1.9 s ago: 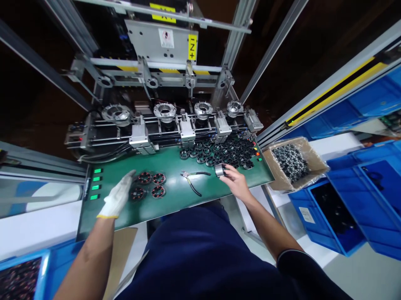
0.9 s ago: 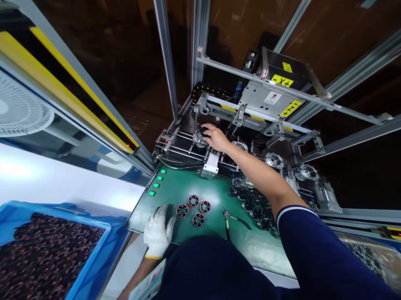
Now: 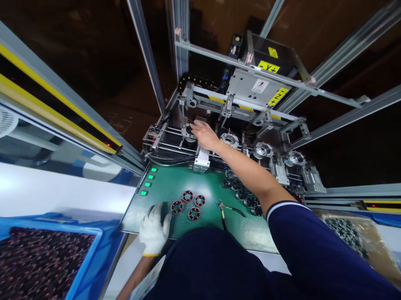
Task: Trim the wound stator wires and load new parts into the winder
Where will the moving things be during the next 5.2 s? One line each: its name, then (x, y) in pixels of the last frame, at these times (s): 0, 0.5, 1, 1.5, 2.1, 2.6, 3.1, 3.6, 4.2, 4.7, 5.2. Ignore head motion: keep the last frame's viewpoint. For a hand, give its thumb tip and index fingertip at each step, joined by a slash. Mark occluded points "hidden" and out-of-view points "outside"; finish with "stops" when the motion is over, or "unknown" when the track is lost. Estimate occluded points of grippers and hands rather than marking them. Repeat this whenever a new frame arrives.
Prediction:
unwound black stator core: hidden hidden (248, 196) (241, 147) (230, 136) stops
unwound black stator core: hidden hidden hidden hidden hidden hidden (257, 208) (252, 200) (268, 144) (266, 144) (264, 146)
left hand: (168, 212)/(162, 202) (172, 209)/(163, 200) (171, 209)/(164, 200) (170, 210)/(164, 200) (171, 210)/(165, 201) (170, 210)/(164, 201) (170, 207)/(164, 199) (170, 209)/(164, 200) (171, 211)/(168, 194) (171, 211)/(169, 195) (171, 210)/(166, 198)
right hand: (197, 134)/(189, 132) (243, 219)/(237, 211) (242, 199)/(240, 197) (239, 155)/(237, 155) (230, 141)/(227, 141) (233, 149)/(224, 141) (252, 211)/(252, 203) (250, 207)/(249, 209) (270, 149)/(264, 145) (266, 150)/(261, 148) (268, 154)/(260, 147)

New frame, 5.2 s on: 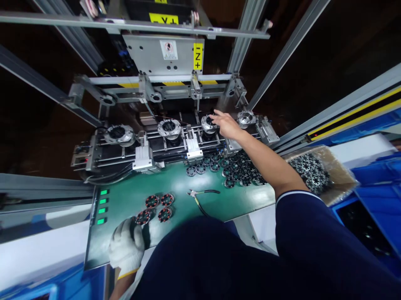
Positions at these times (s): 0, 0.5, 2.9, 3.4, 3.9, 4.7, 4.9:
unwound black stator core: hidden (239, 179) (247, 115) stops
right hand: (217, 126)/(208, 122) (234, 185)/(232, 179) (280, 120)/(274, 112) (270, 178)/(272, 170) (267, 180)/(274, 166) (268, 176)/(273, 168) (271, 179)/(277, 171)

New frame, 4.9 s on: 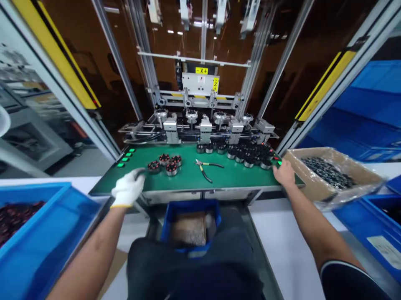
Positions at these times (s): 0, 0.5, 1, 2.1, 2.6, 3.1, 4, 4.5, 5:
copper-wound stator: (154, 167) (155, 170) (143, 176) (149, 178) (145, 177) stops
copper-wound stator: (176, 161) (176, 161) (176, 161) (176, 161) (176, 161) (176, 161) (189, 156) stops
copper-wound stator: (172, 168) (172, 168) (172, 168) (172, 168) (172, 168) (175, 175) (163, 180) stops
left hand: (142, 173)/(141, 170) (154, 175)/(153, 165) (139, 186)/(139, 185) (146, 184)/(147, 180) (172, 180)/(168, 184) (176, 178)/(174, 176) (163, 158)/(164, 155) (170, 163)/(168, 163) (171, 166)/(169, 162)
right hand: (276, 165)/(282, 160) (194, 179)/(193, 173) (140, 180)/(144, 183) (170, 194)/(170, 193) (168, 174)/(170, 178) (184, 187)/(180, 186) (189, 161)/(185, 156) (164, 162)/(167, 164) (172, 170)/(173, 171)

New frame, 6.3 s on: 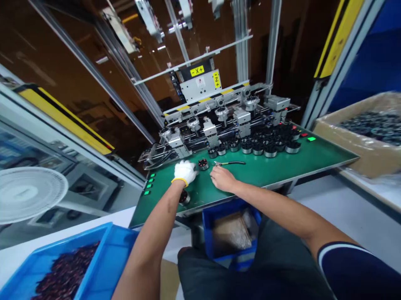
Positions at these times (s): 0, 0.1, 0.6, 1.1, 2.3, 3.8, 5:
copper-wound stator: (203, 164) (203, 164) (203, 167) (209, 174) (203, 236) (155, 244) (173, 242)
black and yellow wire cutters: (224, 165) (224, 165) (224, 165) (224, 165) (224, 165) (226, 166) (231, 247)
left hand: (197, 172)/(192, 167) (198, 174)/(193, 171) (203, 175)/(203, 168) (209, 180)/(208, 177) (213, 254)/(180, 218) (175, 248)/(130, 231) (190, 252)/(150, 224)
right hand: (208, 178)/(210, 179) (208, 179)/(210, 178) (202, 176)/(205, 176) (226, 189)/(224, 188) (219, 207)/(213, 217) (228, 173)/(228, 162) (250, 287)/(220, 243)

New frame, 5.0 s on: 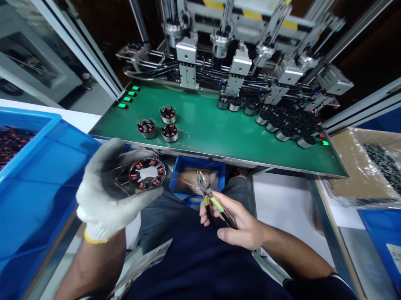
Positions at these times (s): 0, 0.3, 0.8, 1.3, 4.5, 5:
copper-wound stator: (147, 174) (147, 171) (163, 183) hidden (23, 146) hidden
black and yellow wire cutters: (212, 203) (213, 204) (210, 168) (139, 215) (221, 127) (221, 127)
left hand: (164, 190)/(118, 141) (163, 187)/(120, 139) (166, 200)/(153, 144) (169, 213)/(172, 159) (30, 154)/(44, 146) unknown
right hand: (217, 238)/(200, 194) (215, 227)/(203, 207) (220, 199)/(199, 160) (192, 223)/(136, 197) (219, 134)/(224, 127) (221, 134)/(223, 125)

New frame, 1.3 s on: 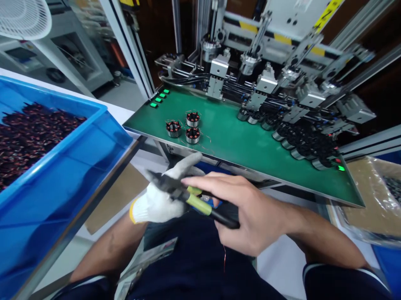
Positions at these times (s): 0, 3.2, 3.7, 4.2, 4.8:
copper-wound stator: (174, 128) (174, 128) (174, 128) (174, 128) (176, 141)
black and yellow wire cutters: (191, 198) (239, 137) (238, 137) (236, 135) (239, 132)
left hand: (190, 207)/(198, 159) (79, 134)/(86, 130) unknown
right hand: (218, 218)/(180, 185) (236, 143)/(241, 137) (237, 143)/(239, 135) (236, 143)/(237, 134) (234, 141)/(239, 131)

